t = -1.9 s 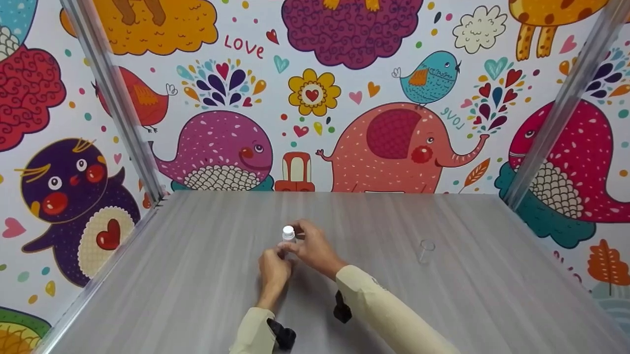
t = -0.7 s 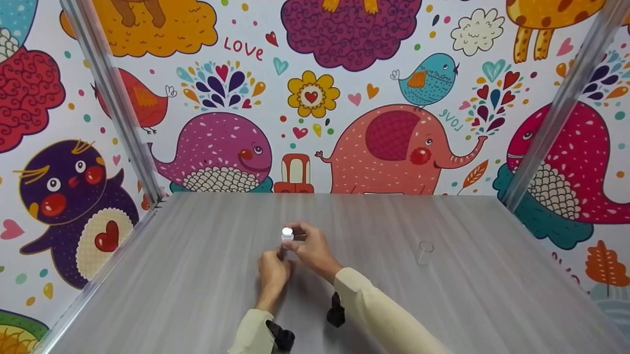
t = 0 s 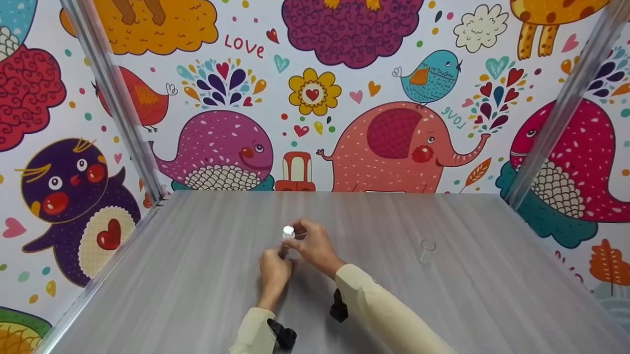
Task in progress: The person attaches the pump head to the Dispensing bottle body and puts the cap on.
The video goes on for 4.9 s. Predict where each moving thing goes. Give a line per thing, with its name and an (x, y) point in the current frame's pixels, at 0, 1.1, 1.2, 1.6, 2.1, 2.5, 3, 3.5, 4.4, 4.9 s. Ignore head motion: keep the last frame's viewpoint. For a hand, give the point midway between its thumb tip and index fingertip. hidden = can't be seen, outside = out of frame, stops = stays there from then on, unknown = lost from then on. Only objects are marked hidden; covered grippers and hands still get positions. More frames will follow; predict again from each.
right hand: (285, 240) (284, 241) (284, 240) (286, 240) (299, 239) (319, 239) (334, 238) (347, 241) (385, 246) (398, 250)

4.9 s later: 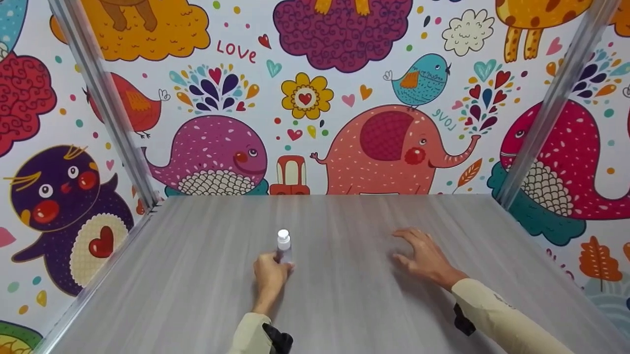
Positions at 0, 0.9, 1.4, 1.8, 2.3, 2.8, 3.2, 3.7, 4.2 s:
clear plastic cap: (421, 252) (421, 252) (421, 250) (421, 250) (421, 249) (420, 247) (416, 245) (410, 242) (403, 239)
right hand: (393, 251) (412, 247) (418, 250) (417, 253) (414, 254) (416, 248) (416, 251) (407, 249) (400, 246)

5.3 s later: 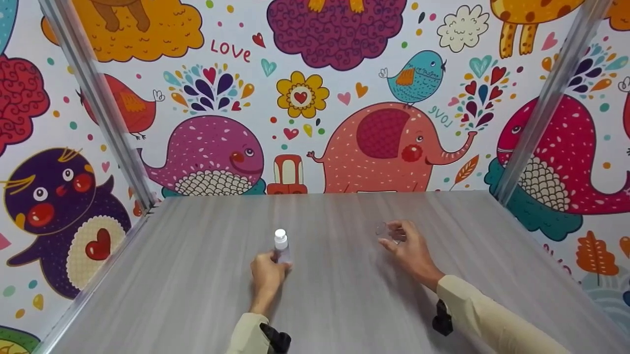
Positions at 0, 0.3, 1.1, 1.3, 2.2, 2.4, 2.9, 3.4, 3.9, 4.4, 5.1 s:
clear plastic cap: (386, 233) (382, 232) (371, 232) (368, 233) (353, 233) (351, 233) (343, 234) (339, 233) (332, 233) (324, 232) (305, 232)
right hand: (383, 239) (380, 238) (367, 239) (365, 239) (351, 239) (349, 239) (344, 239) (339, 239) (332, 238) (322, 238) (306, 236)

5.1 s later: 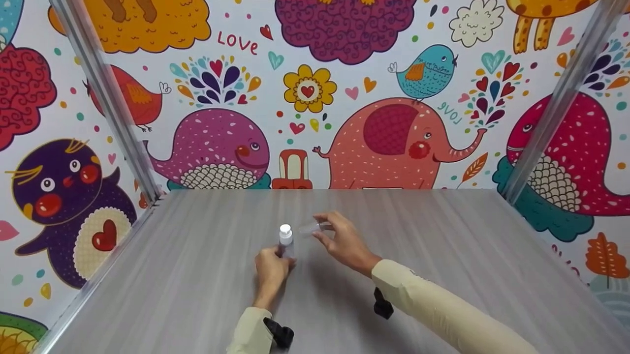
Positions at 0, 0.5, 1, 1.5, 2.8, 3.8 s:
clear plastic cap: (310, 228) (297, 220) (291, 220) (287, 224) (284, 233) (285, 233)
right hand: (312, 232) (297, 224) (287, 223) (283, 226) (281, 236) (281, 236)

